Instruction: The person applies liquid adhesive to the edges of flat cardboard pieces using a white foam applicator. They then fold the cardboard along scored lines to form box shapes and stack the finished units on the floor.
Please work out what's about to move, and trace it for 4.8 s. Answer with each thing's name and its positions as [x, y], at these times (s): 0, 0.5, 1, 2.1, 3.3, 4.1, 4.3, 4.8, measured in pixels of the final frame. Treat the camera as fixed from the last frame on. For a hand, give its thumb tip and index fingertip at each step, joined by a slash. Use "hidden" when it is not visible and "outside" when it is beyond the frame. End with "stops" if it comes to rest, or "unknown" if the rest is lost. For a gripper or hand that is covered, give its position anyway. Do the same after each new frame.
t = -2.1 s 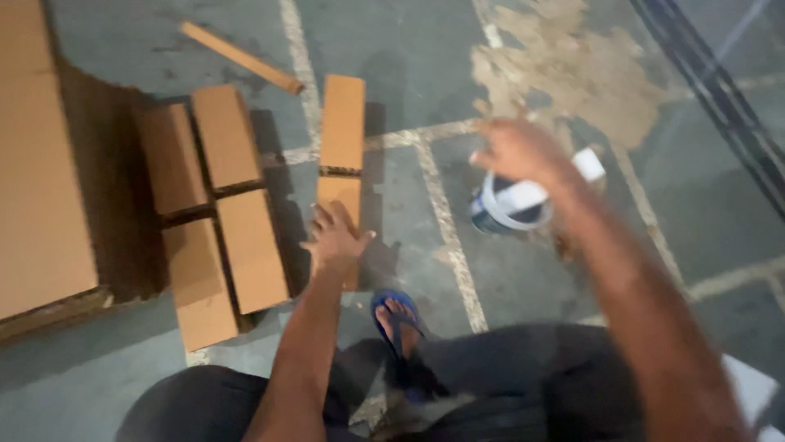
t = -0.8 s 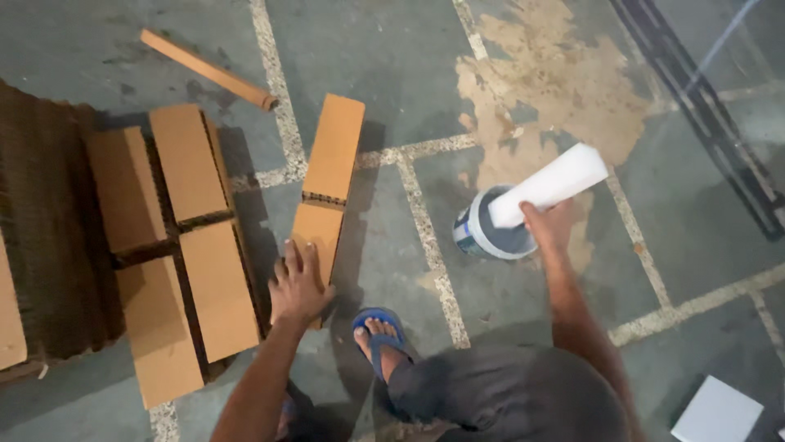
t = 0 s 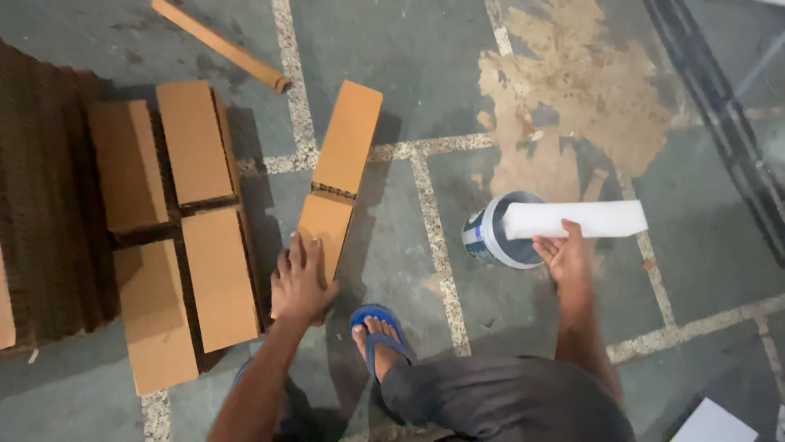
white foam applicator: [574, 220] [542, 208] [471, 134] [388, 214] [443, 134] [465, 98] [459, 120] [440, 161]
bundle of scored cardboard strips: [334, 193] [333, 193] [365, 232] [354, 235] [376, 210] stops
left hand: [335, 285]/[314, 239] [333, 286]/[314, 239] [335, 319]/[307, 275] [323, 354]/[288, 312] [328, 324]/[274, 286] [329, 329]/[277, 294] [329, 326]/[278, 295] [330, 324]/[283, 292]
right hand: [566, 218]/[552, 222] [546, 214]/[528, 212] [451, 156]/[459, 145] [372, 248]/[372, 228] [424, 169]/[426, 147] [448, 129]/[455, 115] [444, 151]/[443, 132] [428, 188]/[423, 174]

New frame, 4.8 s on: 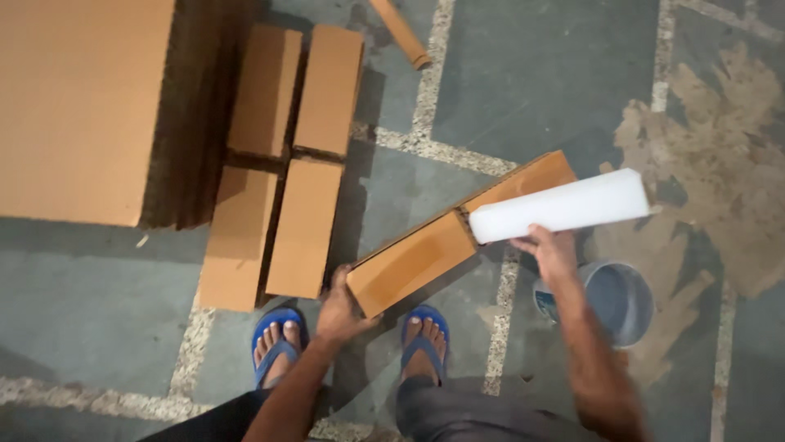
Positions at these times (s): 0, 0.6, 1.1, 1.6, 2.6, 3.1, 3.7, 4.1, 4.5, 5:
white foam applicator: [559, 206] [434, 308] [607, 166] [536, 186] [546, 253] [516, 227] [589, 191] [619, 220] [634, 167] [570, 169]
bundle of scored cardboard strips: [466, 227] [486, 217] [468, 229] [470, 229] [468, 231] [466, 229] [470, 231] [466, 230] [464, 232] [462, 235]
left hand: [380, 316]/[347, 266] [399, 304]/[364, 255] [374, 314]/[341, 260] [375, 314]/[343, 261] [374, 316]/[341, 262] [374, 316]/[340, 262] [375, 316]/[342, 261] [375, 322]/[340, 266] stops
right hand: [532, 227]/[530, 210] [424, 303]/[421, 276] [572, 185]/[587, 172] [509, 210]/[515, 187] [522, 267]/[530, 241] [502, 245]/[503, 214] [554, 216]/[562, 194] [575, 234]/[590, 214] [591, 179]/[616, 170] [537, 188]/[553, 159]

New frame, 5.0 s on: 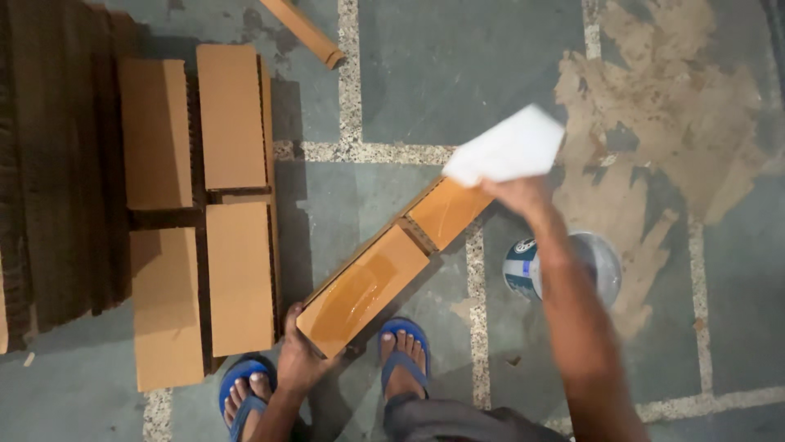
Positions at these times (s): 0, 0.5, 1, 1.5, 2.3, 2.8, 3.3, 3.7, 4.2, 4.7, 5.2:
white foam applicator: [508, 149] [575, 135] [579, 184] [512, 244] [494, 166] [547, 214] [524, 248] [512, 258] [489, 159] [533, 217] [666, 275]
left hand: [342, 348]/[294, 304] [342, 349]/[293, 304] [342, 348]/[293, 305] [342, 347]/[294, 304] [344, 350]/[294, 306] [344, 348]/[292, 304] [344, 350]/[293, 303] [344, 350]/[293, 307] [342, 346]/[293, 303] [342, 349]/[292, 305] [359, 338]/[309, 296]
right hand: [480, 174]/[489, 142] [536, 163]/[544, 139] [543, 210]/[554, 178] [493, 254]/[505, 222] [467, 198]/[471, 166] [509, 233]/[512, 212] [487, 260]/[490, 237] [476, 271]/[476, 244] [456, 195]/[467, 172] [496, 229]/[512, 209] [620, 284]/[635, 273]

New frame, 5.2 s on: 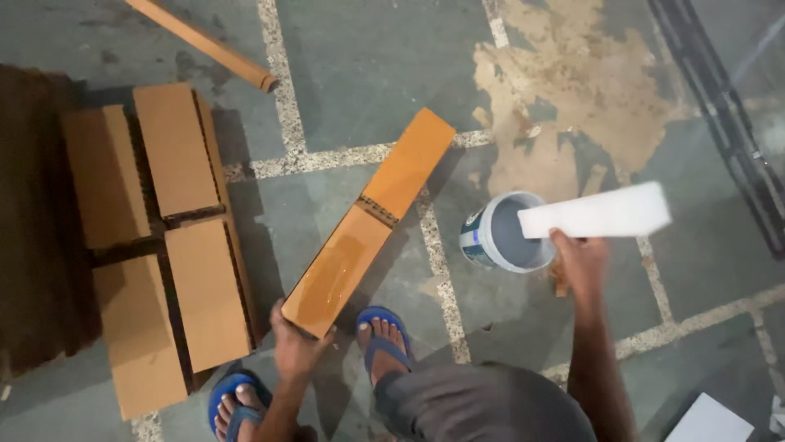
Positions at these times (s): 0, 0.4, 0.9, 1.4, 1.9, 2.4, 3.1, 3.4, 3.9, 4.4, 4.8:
white foam applicator: [594, 214] [444, 207] [379, 281] [362, 215] [360, 263] [378, 277] [365, 260] [359, 314] [379, 243] [434, 192] [381, 200]
bundle of scored cardboard strips: [377, 212] [388, 192] [392, 187] [387, 187] [389, 189] [394, 191] [387, 191] stops
left hand: [336, 328]/[282, 297] [354, 309]/[292, 277] [354, 304]/[295, 270] [351, 305]/[299, 269] [349, 307]/[295, 272] [349, 303]/[298, 271] [346, 306]/[295, 269] [345, 295]/[297, 268] [345, 307]/[294, 268] [345, 303]/[297, 266] [342, 302]/[297, 266]
right hand: [558, 230]/[570, 218] [419, 239]/[418, 222] [368, 302]/[362, 274] [346, 239]/[338, 223] [341, 288]/[327, 269] [368, 302]/[356, 277] [356, 284]/[344, 254] [354, 318]/[336, 295] [365, 262]/[353, 240] [409, 218]/[413, 198] [364, 227]/[364, 203]

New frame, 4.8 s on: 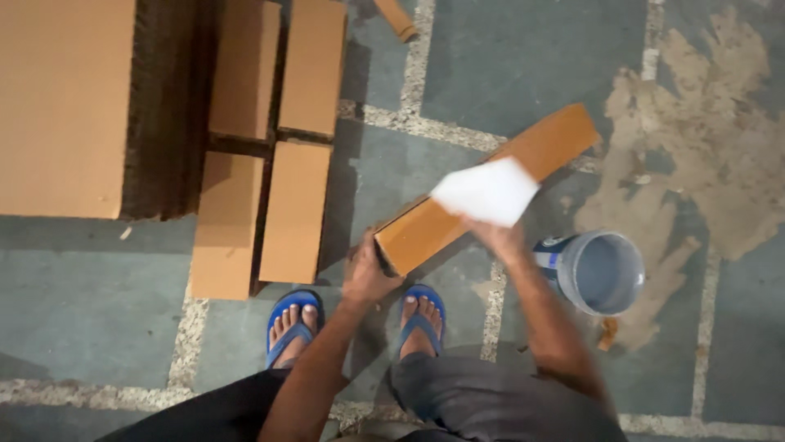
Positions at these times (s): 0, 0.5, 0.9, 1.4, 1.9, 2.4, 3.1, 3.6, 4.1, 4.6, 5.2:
white foam applicator: [487, 193] [678, 276] [692, 286] [657, 280] [576, 200] [455, 262] [464, 282] [447, 273] [415, 195] [477, 209] [535, 227]
bundle of scored cardboard strips: [491, 182] [538, 191] [545, 195] [547, 195] [528, 188] [515, 185] [502, 190] [491, 190] [488, 195] [484, 192] [492, 192]
right hand: [459, 213]/[469, 190] [630, 278]/[644, 268] [653, 286]/[661, 281] [634, 280]/[619, 276] [538, 221]/[545, 207] [433, 282]/[443, 255] [448, 303]/[456, 274] [429, 293]/[430, 268] [401, 231]/[409, 208] [447, 230]/[454, 210] [491, 241]/[495, 218]

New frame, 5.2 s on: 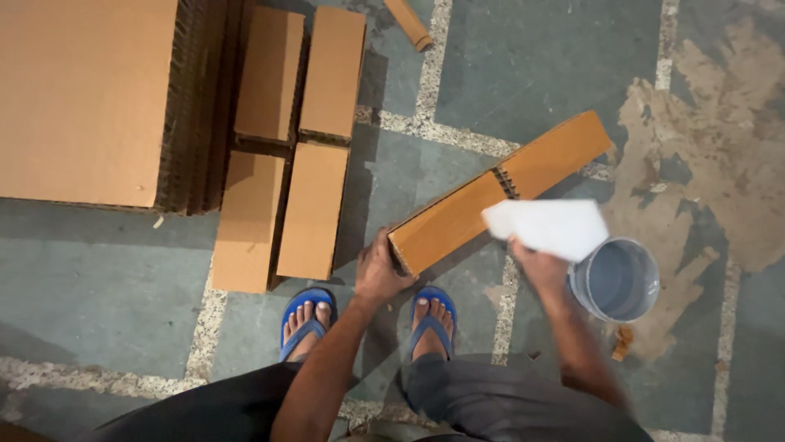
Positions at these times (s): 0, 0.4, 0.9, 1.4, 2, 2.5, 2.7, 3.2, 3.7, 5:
white foam applicator: [547, 226] [457, 294] [506, 258] [571, 270] [575, 253] [613, 269] [649, 282] [701, 332] [692, 318] [659, 283]
bundle of scored cardboard strips: [505, 184] [501, 186] [505, 181] [486, 50] [565, 3] stops
bundle of scored cardboard strips: [324, 139] [324, 139] [324, 139] [324, 139] [324, 139] [347, 163] [371, 201] [417, 239] stops
left hand: [416, 274]/[387, 223] [417, 274]/[383, 224] [419, 277]/[382, 229] [446, 191]/[407, 165] [342, 211]/[291, 174] [343, 240]/[316, 188] [340, 269]/[334, 215] [394, 280]/[396, 219] [492, 250]/[491, 193] [370, 280]/[367, 223]
right hand: [503, 239]/[508, 217] [432, 290]/[428, 266] [468, 273]/[471, 252] [530, 279]/[548, 260] [533, 264]/[543, 248] [567, 272]/[584, 250] [594, 279]/[628, 258] [650, 310]/[685, 308] [641, 305]/[663, 300] [651, 282]/[625, 273]

